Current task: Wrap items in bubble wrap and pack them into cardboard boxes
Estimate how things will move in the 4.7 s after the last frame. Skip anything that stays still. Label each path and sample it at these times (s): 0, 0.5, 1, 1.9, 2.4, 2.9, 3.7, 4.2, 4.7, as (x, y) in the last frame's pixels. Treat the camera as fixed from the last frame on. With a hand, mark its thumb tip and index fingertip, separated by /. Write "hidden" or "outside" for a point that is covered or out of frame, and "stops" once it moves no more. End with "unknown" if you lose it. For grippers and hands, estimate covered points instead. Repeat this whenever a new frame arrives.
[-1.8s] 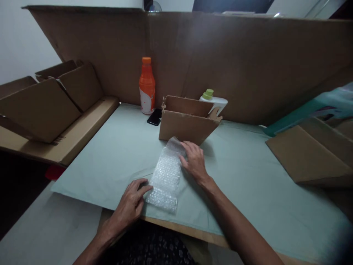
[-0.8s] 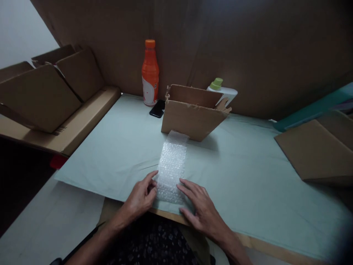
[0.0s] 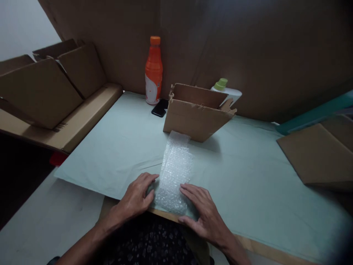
bubble wrap sheet: (173, 173) (173, 174) (172, 174) (174, 160) (173, 157) (171, 164) (169, 168) (166, 178) (190, 180)
left hand: (153, 191)/(161, 177) (152, 189)/(165, 179) (153, 191)/(163, 184) (157, 187)/(163, 164) (163, 169)/(162, 155) (163, 179)/(168, 171) (162, 167)/(162, 158) (160, 174)/(153, 159) (180, 161)/(185, 140)
right hand: (178, 212)/(177, 189) (186, 163)/(183, 156) (177, 151)/(173, 151) (181, 177)/(176, 176) (178, 183)/(172, 176) (181, 181)/(177, 174) (175, 182)/(171, 172) (175, 183)/(170, 179) (191, 180)/(188, 178)

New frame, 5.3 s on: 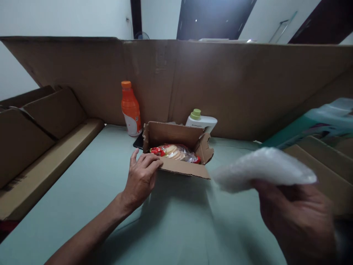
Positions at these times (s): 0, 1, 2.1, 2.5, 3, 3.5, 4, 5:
bubble wrap sheet: (264, 169) (167, 136) (161, 148) (165, 154) (170, 182) outside outside outside
cardboard box with snack bag: (176, 152) (177, 157) (174, 162) (189, 177) (179, 205) outside outside outside
left hand: (154, 167)/(164, 165) (166, 151)/(168, 146) (147, 169)/(142, 152) (149, 187)/(141, 157) (152, 225)/(143, 197) outside/(343, 254) outside/(336, 242) outside
right hand: (247, 176)/(253, 162) (165, 142)/(159, 130) (188, 180)/(190, 169) (203, 199)/(207, 186) (215, 245)/(219, 218) outside outside outside

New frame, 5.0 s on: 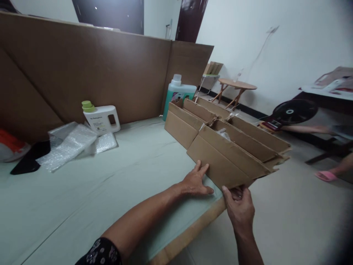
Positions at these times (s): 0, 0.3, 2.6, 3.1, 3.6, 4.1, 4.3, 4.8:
cardboard box with snack bag: (227, 160) (167, 153) stops
cardboard box with white package: hidden hidden hidden hidden hidden outside (3, 217) (42, 171)
bubble wrap pouch: (69, 147) (69, 147) (69, 147) (69, 147) (69, 147) (69, 147) (69, 147) (77, 126)
left hand: (215, 194)/(206, 165) (208, 195)/(201, 167) unknown
right hand: (223, 184)/(233, 179) (234, 190)/(240, 182) unknown

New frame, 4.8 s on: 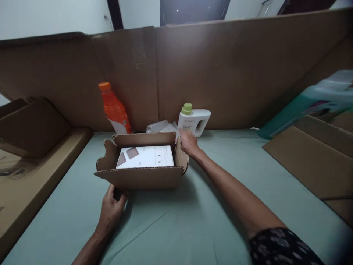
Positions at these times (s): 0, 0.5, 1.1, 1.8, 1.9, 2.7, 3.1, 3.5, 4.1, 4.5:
cardboard box with white package: (145, 163) (143, 165) (152, 174) (169, 160) stops
bubble wrap pouch: (172, 130) (219, 144) (219, 162) (222, 168) (224, 184) (173, 229) stops
long bubble wrap strip: (188, 148) (188, 148) hidden hidden hidden hidden hidden (203, 160) outside outside
left hand: (127, 191)/(124, 183) (126, 190)/(123, 185) (131, 200)/(129, 193) (142, 203)/(137, 187) (146, 218)/(141, 198) (134, 228)/(124, 203) (136, 209)/(131, 196) (135, 207)/(132, 195) (134, 219)/(133, 203) outside/(174, 244)
right hand: (176, 139)/(175, 135) (235, 152)/(237, 162) (179, 196)/(178, 181) (240, 180)/(234, 179) (249, 199)/(241, 196) (232, 193)/(228, 186) (216, 152)/(212, 152) (199, 152)/(200, 147) outside outside

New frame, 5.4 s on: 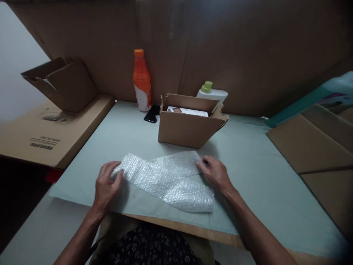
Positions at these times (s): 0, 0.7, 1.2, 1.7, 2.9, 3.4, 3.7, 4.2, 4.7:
cardboard box with white package: (189, 123) (189, 123) (189, 123) (189, 123) (187, 116) stops
bubble wrap pouch: (181, 163) (181, 190) (180, 191) (181, 190) (178, 185) (179, 186) (181, 188) (182, 193) (175, 194)
long bubble wrap strip: (163, 184) (157, 182) (165, 183) (163, 184) (166, 181) (164, 180) (163, 181) (164, 185) (167, 190)
left hand: (117, 169)/(116, 163) (155, 172)/(156, 169) (142, 165)/(140, 158) (155, 173)/(155, 174) (167, 134)/(163, 115) (128, 161)/(129, 155) (154, 175)/(150, 177) (151, 180)/(152, 183) (132, 174)/(132, 174)
right hand: (197, 163)/(200, 166) (206, 195)/(215, 175) (207, 189)/(209, 174) (202, 185)/(199, 181) (196, 134)/(199, 132) (205, 179)/(201, 176) (209, 189)/(208, 183) (211, 189)/(211, 190) (200, 200)/(201, 201)

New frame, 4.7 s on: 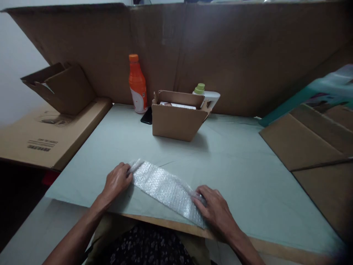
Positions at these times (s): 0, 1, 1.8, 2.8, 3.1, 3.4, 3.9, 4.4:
bubble wrap pouch: (170, 193) (165, 184) (167, 179) (170, 177) (167, 178) (164, 192) (161, 197) (167, 185)
long bubble wrap strip: (163, 188) (163, 176) (167, 174) (170, 174) (168, 176) (165, 191) (162, 196) (167, 185)
left hand: (128, 174)/(128, 174) (159, 214)/(165, 202) (159, 203)/(164, 188) (160, 182)/(160, 171) (153, 190)/(148, 178) (161, 192)/(161, 186) (160, 195)/(160, 183) (166, 192)/(163, 177)
right hand: (195, 197)/(196, 199) (197, 229)/(188, 201) (171, 203)/(169, 194) (172, 198)/(168, 186) (170, 189)/(169, 181) (168, 197)/(164, 193) (170, 191)/(168, 192) (170, 190)/(169, 180)

